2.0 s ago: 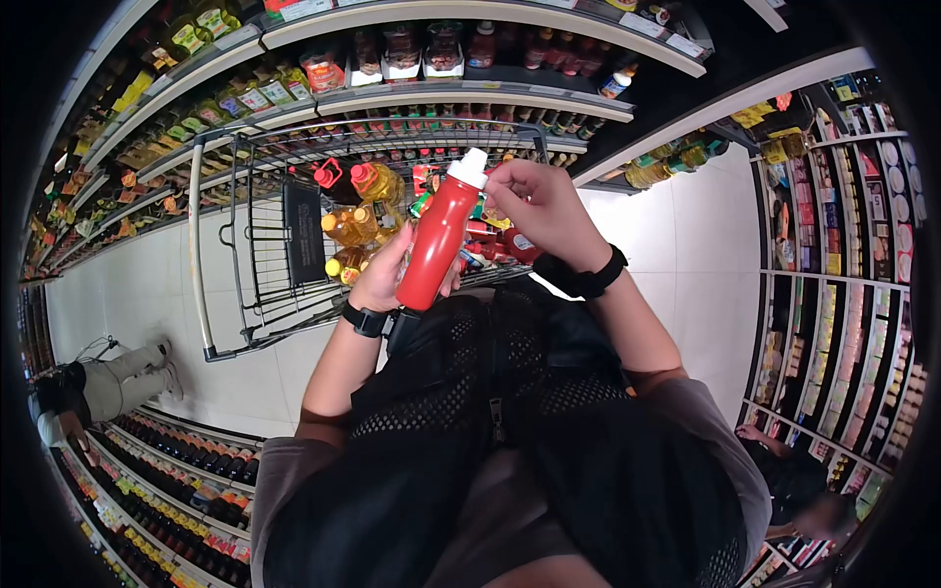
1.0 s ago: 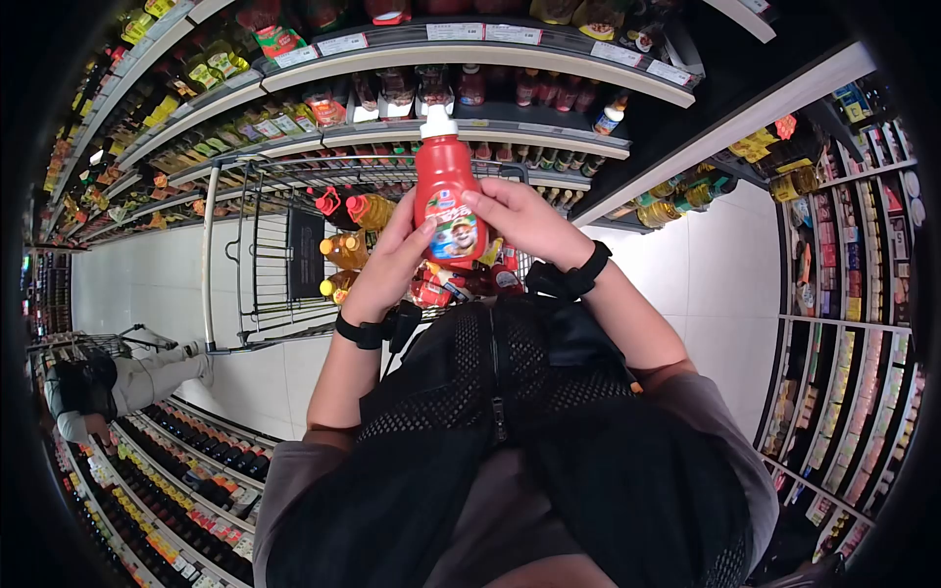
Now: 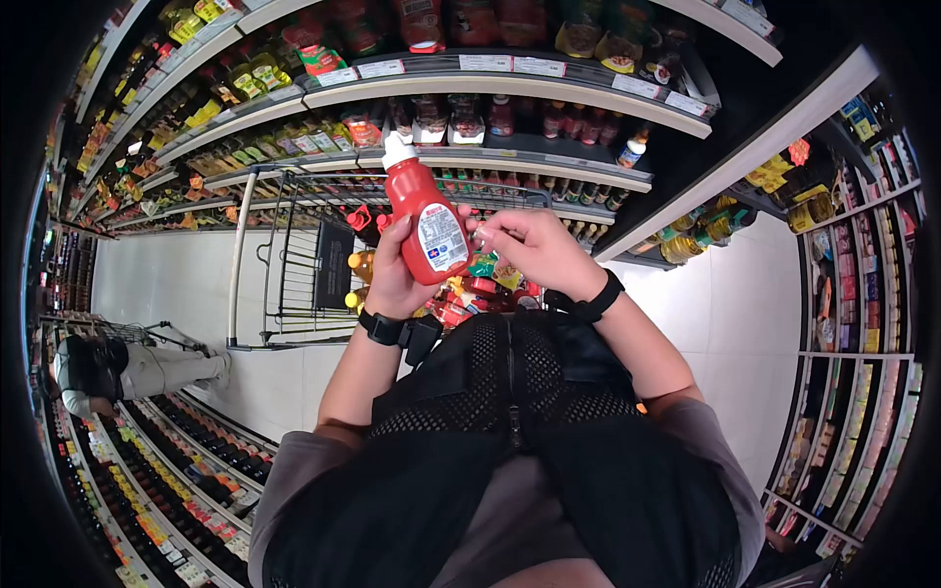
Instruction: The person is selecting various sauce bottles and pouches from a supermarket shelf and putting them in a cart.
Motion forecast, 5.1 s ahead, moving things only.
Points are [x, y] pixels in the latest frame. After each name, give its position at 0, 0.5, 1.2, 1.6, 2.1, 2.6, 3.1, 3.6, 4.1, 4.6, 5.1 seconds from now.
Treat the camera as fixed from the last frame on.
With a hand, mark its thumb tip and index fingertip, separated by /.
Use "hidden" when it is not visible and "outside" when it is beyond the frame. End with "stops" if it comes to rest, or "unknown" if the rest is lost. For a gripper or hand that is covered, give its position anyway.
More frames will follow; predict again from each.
red ketchup squeeze bottle with white cap: [425, 216] [445, 212] [457, 199] [457, 200] [462, 202] [469, 193] [454, 224] [456, 221] [431, 242] [442, 255] [445, 260]
left hand: [402, 214]/[448, 203] [415, 210]/[454, 198] [431, 202]/[456, 195] [453, 220]/[460, 200] [458, 224]/[463, 202] [434, 208]/[440, 184] [426, 202]/[429, 178] [422, 200]/[422, 176] [406, 200]/[427, 195] [406, 200]/[447, 200] [417, 206]/[451, 207]
right hand: [486, 236]/[482, 240] [467, 257]/[470, 235] [476, 248]/[487, 229] [477, 247]/[489, 229] [481, 248]/[489, 232] [492, 236]/[498, 217] [485, 257]/[486, 231] [484, 254]/[489, 223] [481, 273]/[473, 238] [493, 260]/[483, 237] [495, 262]/[486, 242]

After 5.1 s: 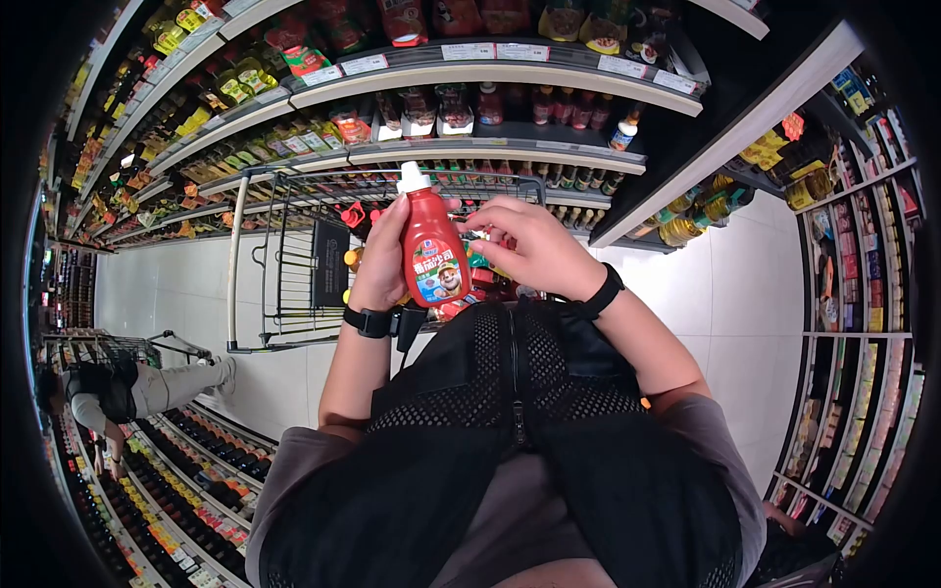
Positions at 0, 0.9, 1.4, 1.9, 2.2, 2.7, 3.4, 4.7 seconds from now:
red ketchup squeeze bottle with white cap: [432, 247] [429, 256] [418, 279] [419, 307] [428, 314] [432, 290] [447, 290] [447, 290]
left hand: [402, 195]/[438, 195] [432, 224]/[429, 211] [434, 262]/[428, 246] [442, 289]/[428, 281] [461, 292]/[445, 284] [435, 271]/[430, 267] [406, 252]/[412, 254] [358, 251]/[364, 250]
right hand: [484, 247]/[474, 228] [573, 186]/[564, 176] [702, 230]/[693, 231] [711, 213]/[704, 216] [691, 207]/[683, 210] [680, 206]/[671, 211] [511, 172]/[511, 171] [465, 105]/[470, 90]

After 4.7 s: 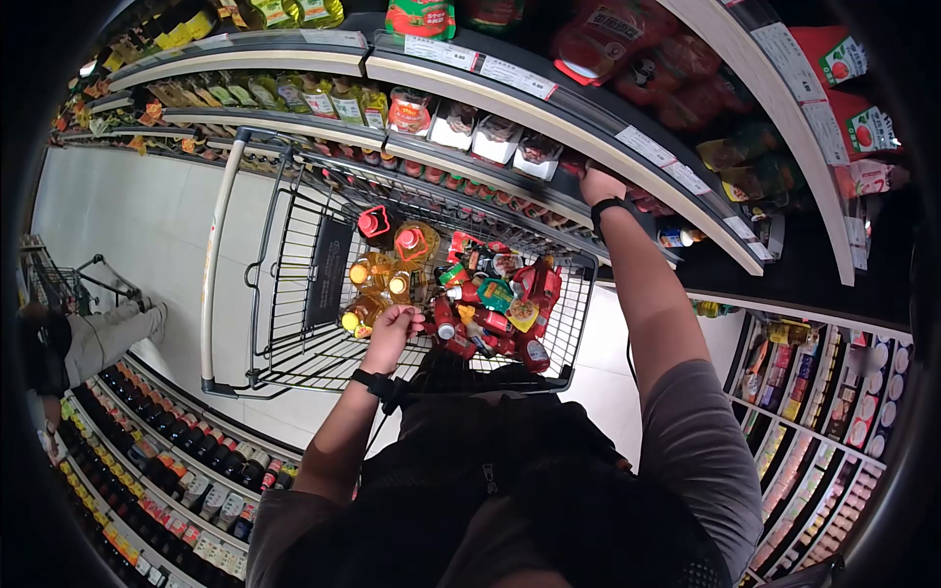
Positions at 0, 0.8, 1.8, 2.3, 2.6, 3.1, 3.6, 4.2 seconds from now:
red ketchup squeeze bottle with white cap: [575, 165] [540, 257] [577, 427] [611, 459] [608, 462] [607, 470] [595, 473] [591, 476]
left hand: [409, 311]/[418, 312] [432, 321]/[436, 315] [628, 515]/[638, 463] [651, 530]/[665, 505] [646, 530]/[661, 506] [643, 540]/[661, 515] [632, 544]/[650, 515] [629, 550]/[646, 520]
right hand: [584, 167]/[593, 149] [570, 252]/[581, 249] [659, 486]/[659, 480] [645, 503]/[642, 500] outside outside outside outside

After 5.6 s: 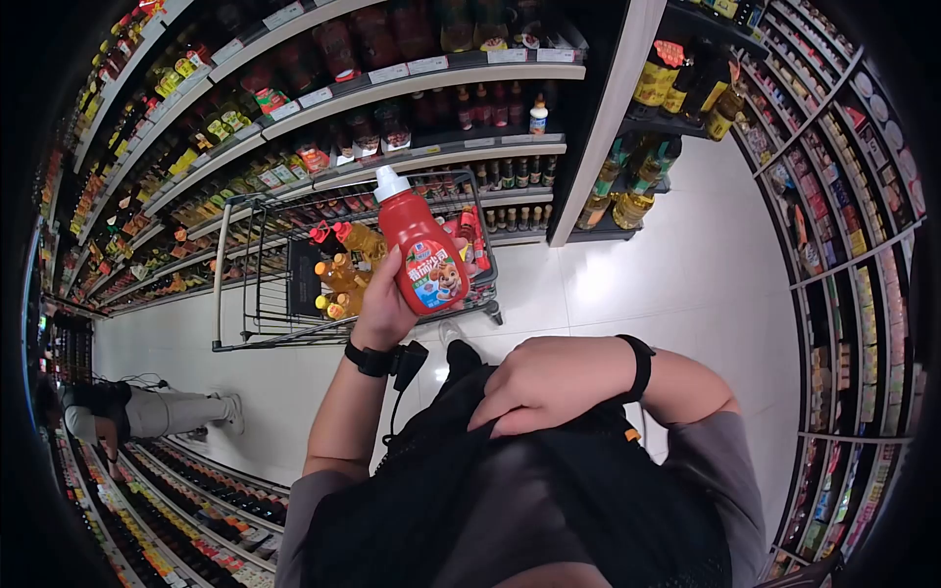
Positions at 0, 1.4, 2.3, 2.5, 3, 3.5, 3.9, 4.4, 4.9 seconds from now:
red ketchup squeeze bottle with white cap: [421, 247] [479, 363] [378, 254] [377, 257] [381, 260] stops
left hand: [393, 240]/[442, 224] [462, 340]/[459, 326] [361, 231]/[361, 245] [366, 230]/[368, 239] [361, 232]/[366, 235] [353, 239]/[361, 240] [382, 300]/[372, 305] [395, 338]/[380, 340] [403, 352]/[386, 354]
right hand: [505, 432]/[493, 418] [486, 363]/[471, 345] [465, 235]/[468, 240] [462, 234]/[466, 238] [465, 228]/[467, 233] [465, 250]/[466, 249] [483, 286]/[475, 272] [503, 339]/[485, 309] [507, 354]/[490, 323]

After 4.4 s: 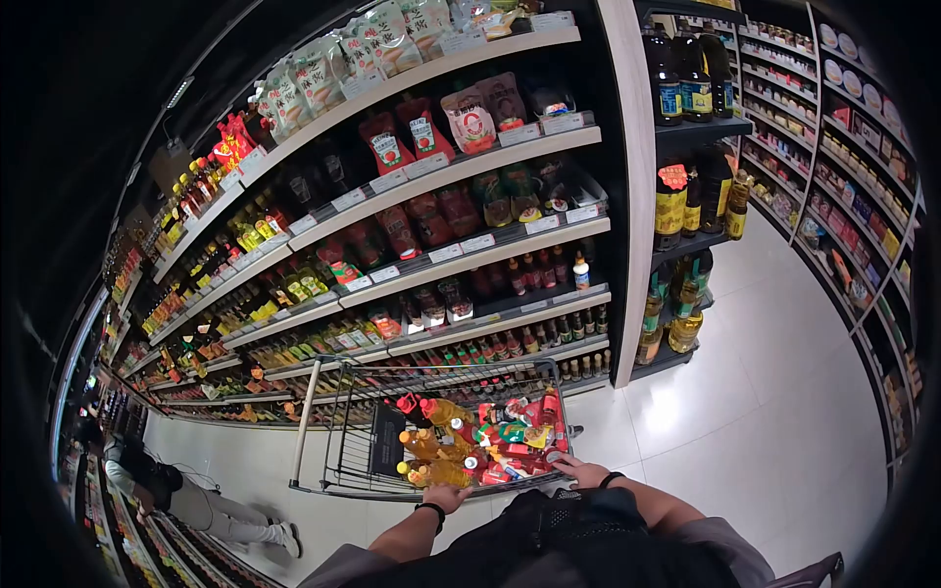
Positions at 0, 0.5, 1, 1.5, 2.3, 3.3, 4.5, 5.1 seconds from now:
red ketchup pouch with green top: hidden hidden hidden hidden [461, 209] [455, 379] [478, 456] [464, 446]
left hand: [469, 490]/[455, 492] [477, 502]/[461, 504] [467, 495]/[453, 501] [458, 485]/[449, 491] [449, 475]/[448, 480] [447, 403]/[451, 379] [490, 482]/[492, 432] [431, 437]/[472, 415]
right hand: [569, 486]/[552, 462] [573, 499]/[557, 473] [570, 495]/[552, 478] [549, 457]/[539, 451] [430, 196]/[437, 187] [472, 362]/[475, 352] [654, 470]/[648, 477] [634, 455]/[629, 462]

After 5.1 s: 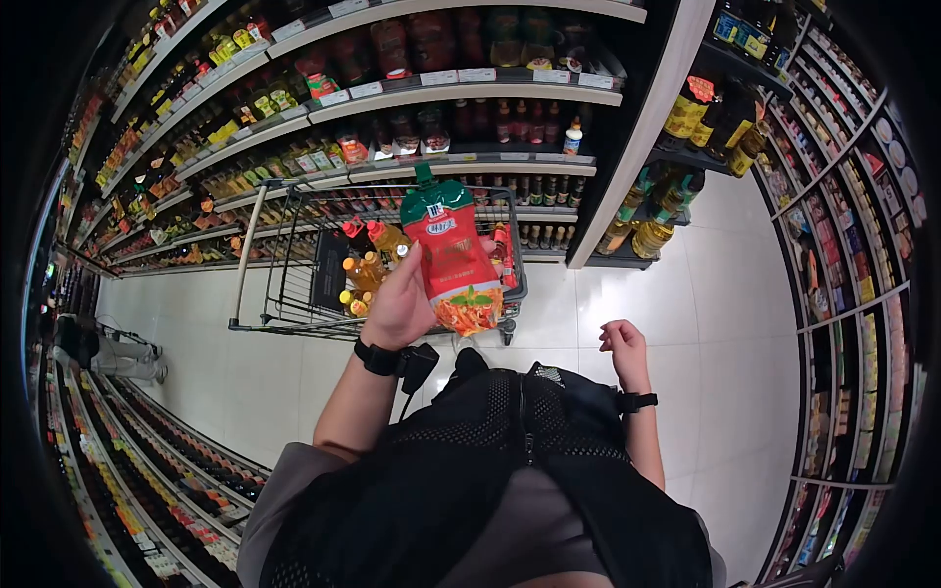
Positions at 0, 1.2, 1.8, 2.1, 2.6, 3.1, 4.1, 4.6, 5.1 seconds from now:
red ketchup pouch with green top: [453, 256] [528, 271] [491, 281] [500, 268] [499, 250] [438, 225] [323, 223] [314, 230] [321, 216]
left hand: [417, 237]/[465, 222] [516, 242]/[537, 257] [477, 255]/[497, 265] [498, 252]/[504, 254] [513, 251]/[509, 239] [444, 221]/[446, 216] [324, 220]/[327, 217] [313, 228]/[317, 225] [322, 214]/[326, 211]
right hand: [611, 323]/[604, 330] [646, 353]/[638, 359] [609, 310]/[604, 316] [602, 313]/[595, 317] [604, 310]/[598, 314] [554, 283]/[549, 287] [419, 56]/[433, 52] [413, 50]/[418, 35] [414, 51]/[422, 38]

